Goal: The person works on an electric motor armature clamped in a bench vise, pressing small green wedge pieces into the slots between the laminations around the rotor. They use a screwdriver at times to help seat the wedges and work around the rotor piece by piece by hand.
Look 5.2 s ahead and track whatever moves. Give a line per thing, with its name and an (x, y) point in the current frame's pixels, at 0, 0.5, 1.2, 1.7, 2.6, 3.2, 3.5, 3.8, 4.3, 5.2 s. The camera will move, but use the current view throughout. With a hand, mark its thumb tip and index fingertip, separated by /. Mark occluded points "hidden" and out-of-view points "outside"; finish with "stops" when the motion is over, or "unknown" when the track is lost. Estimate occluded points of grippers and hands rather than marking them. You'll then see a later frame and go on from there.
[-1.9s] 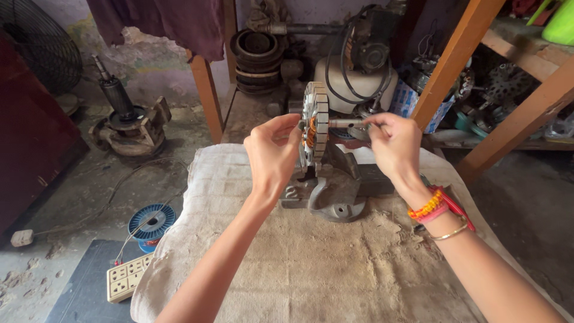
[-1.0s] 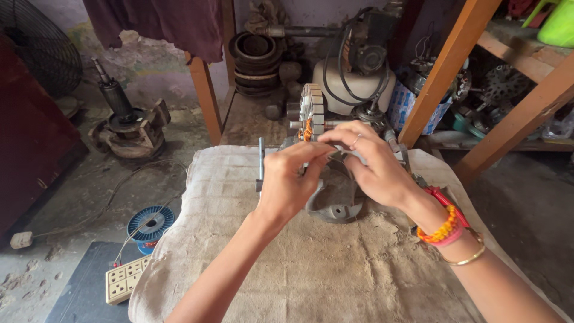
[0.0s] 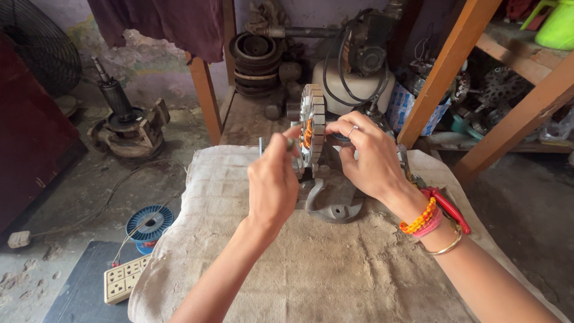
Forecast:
thin copper wire: (297, 144) (300, 150) (305, 121) (352, 152) (298, 170) (301, 130) (304, 119) (303, 116) (339, 141) (323, 151)
left hand: (287, 148)/(292, 137) (295, 146)/(290, 143) (299, 124)/(301, 119) (321, 159)/(339, 142) (287, 129)/(295, 134) (296, 126)/(294, 117) (296, 120)/(296, 113) (295, 121)/(294, 115) (303, 145)/(305, 127) (305, 146)/(312, 149)
right hand: (350, 149)/(331, 131) (308, 166)/(303, 162) (348, 121)/(348, 120) (370, 163)/(370, 149) (348, 141)/(338, 107) (321, 148)/(321, 118) (352, 106)/(362, 96) (360, 106)/(365, 98) (378, 171)/(373, 153) (364, 156)/(335, 126)

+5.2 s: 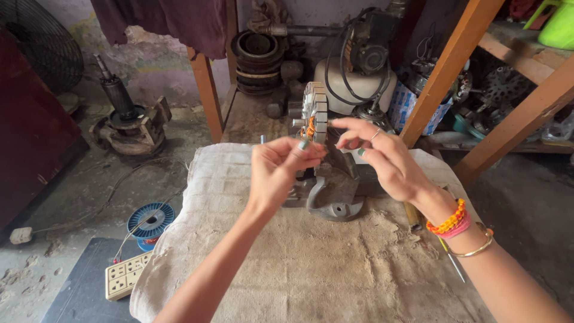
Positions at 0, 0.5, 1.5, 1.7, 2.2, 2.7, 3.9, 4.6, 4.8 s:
thin copper wire: (325, 150) (302, 132) (307, 119) (303, 125) (347, 164) (324, 148) (299, 123) (303, 127) (348, 152)
left hand: (307, 144)/(314, 147) (270, 125)/(279, 138) (298, 125)/(300, 113) (292, 135)/(296, 120) (331, 172)/(339, 157) (311, 138)/(320, 139) (291, 120)/(294, 114) (296, 133)/(297, 113) (327, 165)/(337, 143)
right hand: (366, 154)/(337, 124) (356, 144)/(340, 108) (348, 116)/(355, 98) (373, 140)/(372, 120) (350, 171)/(353, 153) (357, 153)/(335, 120) (330, 135)/(337, 113) (376, 156)/(376, 137) (360, 183)/(359, 155)

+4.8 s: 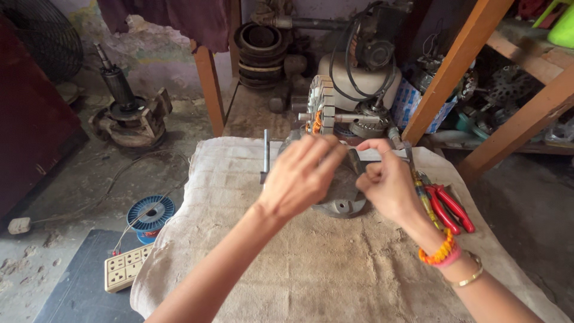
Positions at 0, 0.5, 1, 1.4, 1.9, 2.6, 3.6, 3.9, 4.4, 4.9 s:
thin copper wire: (352, 148) (349, 154) (295, 180) (301, 179) (310, 116) (306, 118) (347, 142) (342, 139) (309, 122) (307, 122)
left hand: (330, 161)/(341, 139) (333, 159)/(342, 150) (289, 116)/(296, 128) (287, 114)/(298, 121) (301, 114)/(302, 108) (299, 122)/(301, 108) (335, 156)/(342, 148) (321, 133)/(330, 129) (282, 115)/(285, 118) (300, 121)/(300, 118)
right hand: (363, 180)/(363, 152) (356, 163)/(349, 115) (357, 142)/(344, 103) (348, 138)/(350, 99) (338, 130)/(339, 117) (378, 144)/(382, 133) (351, 140)/(331, 108) (351, 145)/(345, 110) (351, 127)/(350, 97) (317, 138)/(321, 111)

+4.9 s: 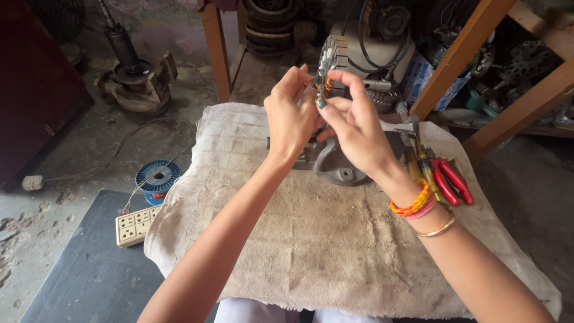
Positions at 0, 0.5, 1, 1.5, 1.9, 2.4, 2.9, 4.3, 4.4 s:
thin copper wire: (316, 90) (333, 67) (332, 83) (366, 119) (337, 103) (317, 91) (323, 85) (358, 117) (357, 113)
left hand: (309, 89)/(309, 86) (321, 75)/(320, 68) (319, 92)/(323, 74) (355, 120)/(357, 115) (326, 99)/(330, 93) (285, 80)/(296, 87) (317, 73)/(318, 66) (336, 126)/(350, 109) (341, 122)/(350, 108)
right hand: (326, 106)/(331, 79) (363, 65)/(378, 48) (390, 121)/(389, 101) (389, 105)/(393, 69) (370, 117)/(348, 76) (367, 107)/(362, 65) (340, 101)/(331, 91) (363, 144)/(368, 119) (373, 117)/(376, 93)

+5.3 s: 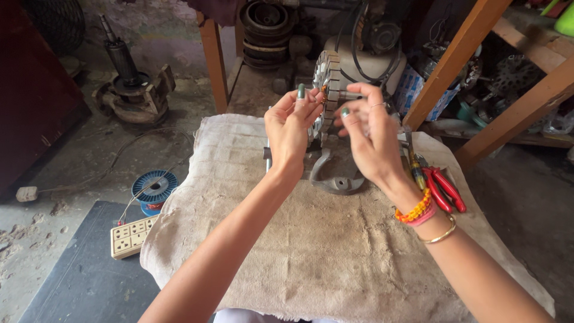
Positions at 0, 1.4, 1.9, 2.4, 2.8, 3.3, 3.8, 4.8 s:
thin copper wire: (319, 97) (322, 98) (313, 98) (323, 79) (323, 83) (342, 119) (352, 124) (312, 104)
left hand: (305, 92)/(317, 92) (299, 96)/(307, 96) (302, 93)/(313, 94) (315, 82)/(315, 79) (315, 83)/(312, 77) (305, 106)/(310, 89) (337, 134)/(348, 122) (295, 104)/(301, 99)
right hand: (346, 111)/(348, 90) (352, 123)/(359, 80) (331, 133)/(338, 109) (367, 77)/(382, 70) (365, 83)/(376, 77) (375, 144)/(369, 127) (410, 105)/(395, 87) (340, 114)/(349, 89)

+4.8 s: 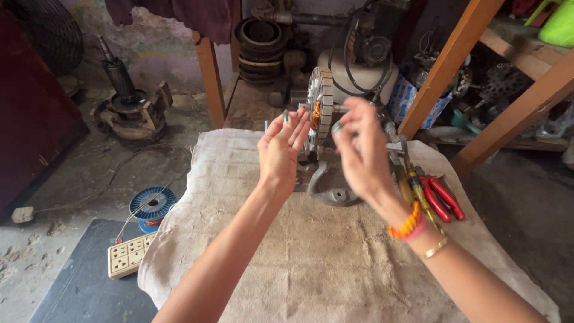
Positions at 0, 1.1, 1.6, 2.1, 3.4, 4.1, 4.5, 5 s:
thin copper wire: (308, 117) (347, 105) (354, 127) (373, 166) (299, 112) (314, 96) (340, 128) (343, 141)
left hand: (291, 117)/(297, 112) (295, 103)/(294, 108) (297, 108)/(293, 93) (342, 154)/(364, 133) (289, 111)/(294, 104) (305, 101)/(305, 89) (304, 129)/(313, 112) (330, 150)/(336, 141)
right hand: (335, 126)/(343, 101) (405, 98)/(394, 107) (427, 135)/(424, 132) (390, 196)/(388, 193) (337, 116)/(342, 85) (343, 94)/(353, 85) (364, 153)/(368, 137) (353, 109)/(348, 80)

